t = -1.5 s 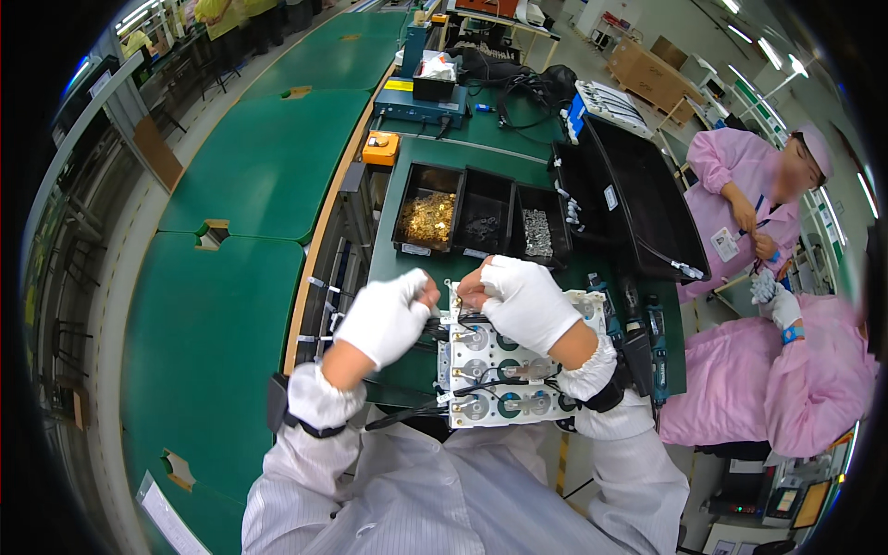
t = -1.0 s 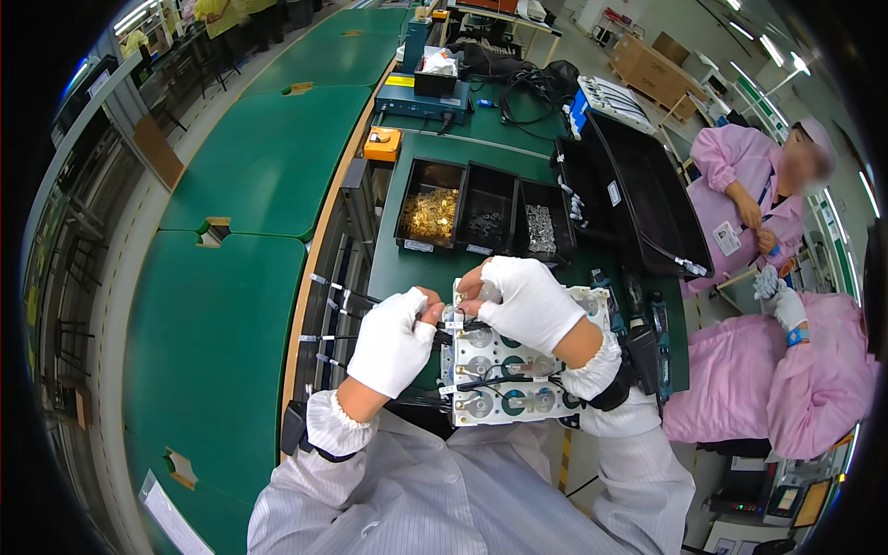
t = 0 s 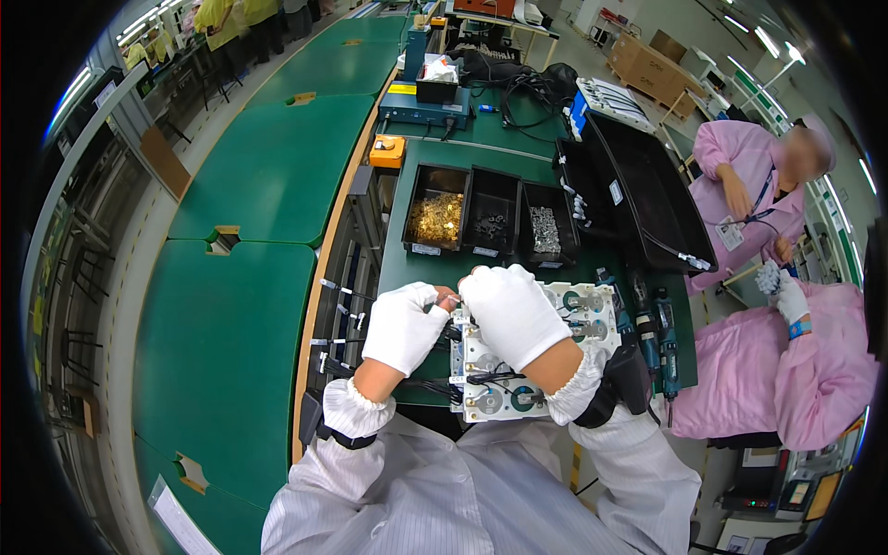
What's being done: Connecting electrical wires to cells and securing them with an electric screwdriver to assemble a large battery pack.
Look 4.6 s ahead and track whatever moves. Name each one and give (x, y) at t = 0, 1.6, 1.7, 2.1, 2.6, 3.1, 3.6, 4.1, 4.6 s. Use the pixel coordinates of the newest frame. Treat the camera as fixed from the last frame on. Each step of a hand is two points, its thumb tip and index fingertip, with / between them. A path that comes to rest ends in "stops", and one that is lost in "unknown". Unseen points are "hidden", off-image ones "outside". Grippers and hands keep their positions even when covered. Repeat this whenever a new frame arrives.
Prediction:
black cable with white labels: (358, 294) (343, 288) (343, 288) (366, 298) (358, 295) (392, 305) (392, 305) (403, 305) (411, 307)
left hand: (452, 301)/(449, 296) (448, 272)/(440, 267) (447, 275)/(435, 267) (467, 293)/(461, 289) (449, 308)/(443, 302) (458, 329)/(455, 318) (447, 327)/(445, 310) (458, 332)/(459, 310) (469, 340)/(460, 309)
right hand: (479, 306)/(474, 298) (481, 259)/(475, 249) (483, 252)/(481, 243) (483, 282)/(474, 272) (476, 297)/(474, 293) (478, 314)/(475, 304) (464, 304)/(466, 299) (663, 273)/(653, 282) (658, 363)/(670, 353)

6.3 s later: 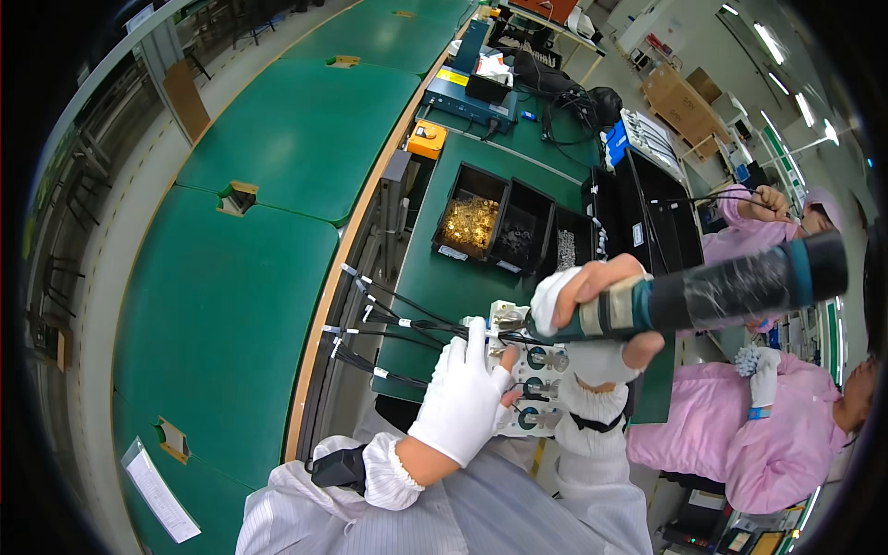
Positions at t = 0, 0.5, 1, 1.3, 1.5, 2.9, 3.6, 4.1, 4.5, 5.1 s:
teal and black electric screwdriver: (701, 296) (685, 327) (717, 340) (706, 381) (701, 397) (695, 441) (693, 473) (655, 489) (751, 403) (650, 385)
left hand: (511, 393)/(512, 343) (512, 395)/(504, 352) (489, 424)/(493, 391) (490, 426)/(494, 398) (493, 427)/(494, 401) (505, 452)/(496, 407) (499, 445)/(492, 406) (491, 441)/(493, 407) (502, 377)/(495, 355) (515, 254)/(514, 243)
right hand: (664, 356)/(583, 288) (613, 393)/(553, 325) (652, 397)/(581, 316) (642, 451)/(587, 353) (634, 473)/(589, 377) (646, 471)/(591, 399) (635, 501)/(576, 422) (588, 508)/(543, 429) (704, 419)/(724, 382) (641, 384)/(649, 385)

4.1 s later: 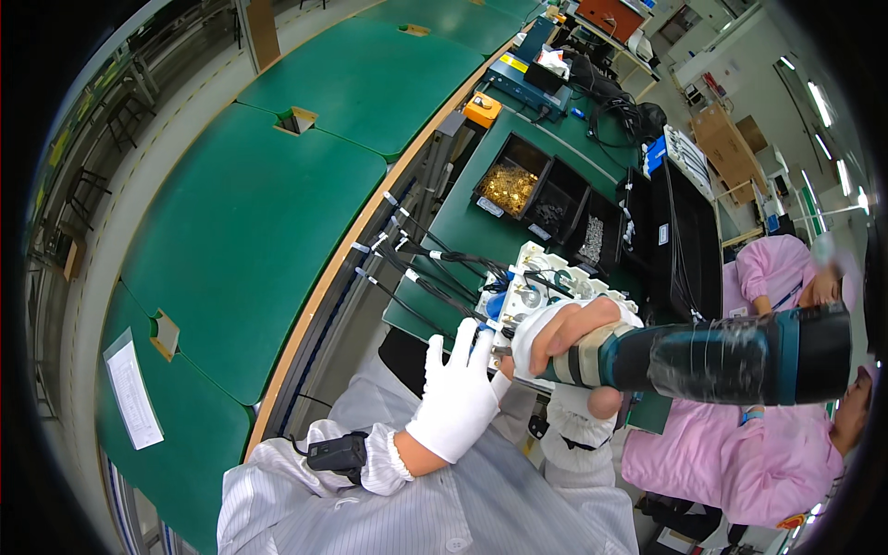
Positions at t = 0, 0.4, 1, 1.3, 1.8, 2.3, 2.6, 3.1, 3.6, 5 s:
teal and black electric screwdriver: (697, 359) (762, 383) (648, 388) (657, 371) stops
left hand: (496, 391)/(507, 352) (527, 305)/(522, 286) (549, 230)/(550, 220) (536, 211)/(537, 212) (551, 218)/(550, 214) (537, 216)/(528, 223) (526, 256)/(520, 254) (521, 291)/(522, 293) (520, 293)/(522, 294) (556, 335)/(559, 320)
right hand: (610, 424)/(567, 339) (715, 396)/(736, 368) (647, 388)/(653, 392) (618, 259)/(611, 257) (562, 254)/(562, 250) (563, 264)/(566, 255) (566, 256)/(571, 248) (574, 243)/(575, 240) (582, 241)/(581, 237) (578, 330)/(576, 324)

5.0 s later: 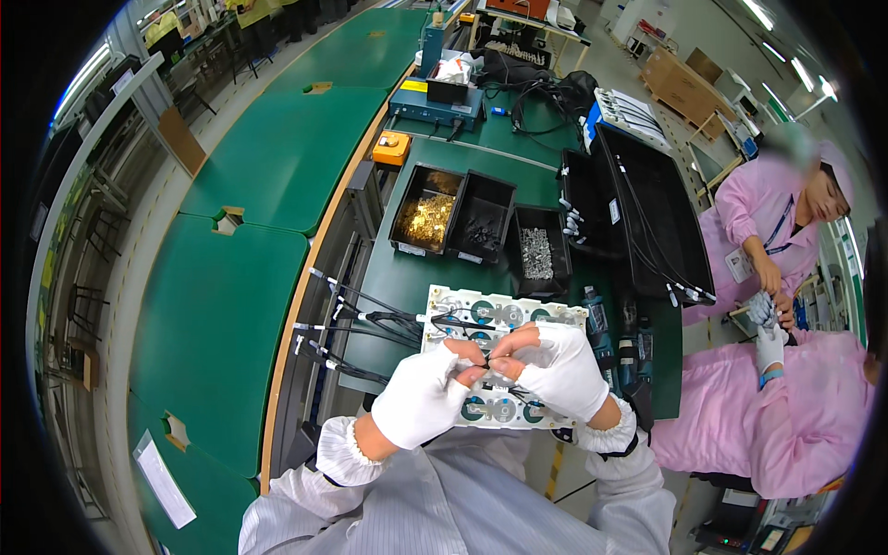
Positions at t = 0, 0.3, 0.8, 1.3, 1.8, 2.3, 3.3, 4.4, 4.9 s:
black cable with white labels: (382, 305) (382, 305) (382, 305) (382, 305) (382, 305) (382, 305) (353, 289) (395, 315) (394, 317)
small black plastic clip: (487, 361) (488, 346) (493, 372) (493, 370) (487, 364) (489, 361) (440, 315) hidden hidden
left hand: (477, 373)/(475, 358) (474, 361)/(478, 348) (483, 377)/(486, 364) (490, 377)/(491, 365) (479, 375)/(486, 354) (469, 367)/(475, 343) (427, 323)/(426, 311) (425, 322)/(420, 314) (417, 322)/(416, 312)
right hand: (497, 365)/(495, 358) (514, 349)/(507, 340) (506, 373)/(506, 362) (497, 376)/(502, 365) (504, 376)/(505, 364) (508, 379)/(497, 363) (444, 331)/(454, 319) (443, 328)/(454, 312) (437, 328)/(443, 309)

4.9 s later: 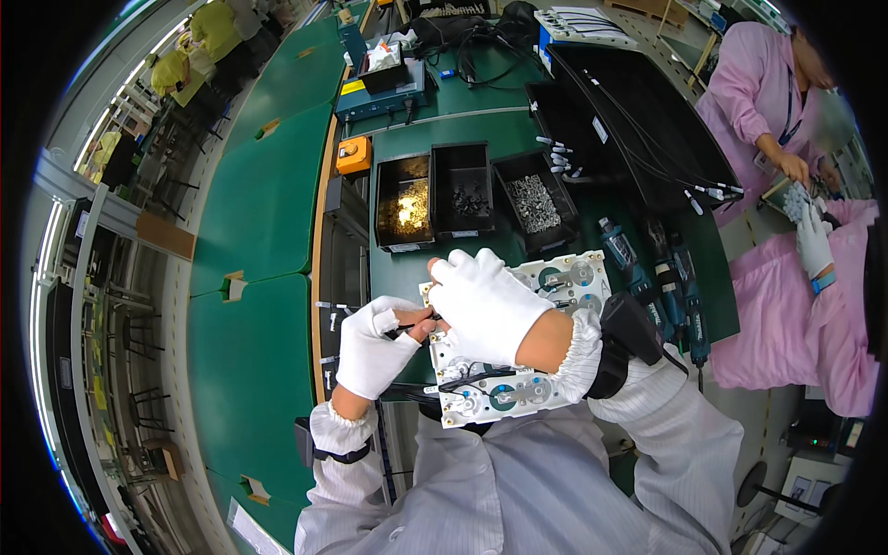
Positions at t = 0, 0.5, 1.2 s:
teal and black electric screwdriver: (691, 305) (689, 283) (686, 266)
right hand: (448, 325)/(448, 303) (639, 258)/(640, 253) (666, 298)/(685, 273)

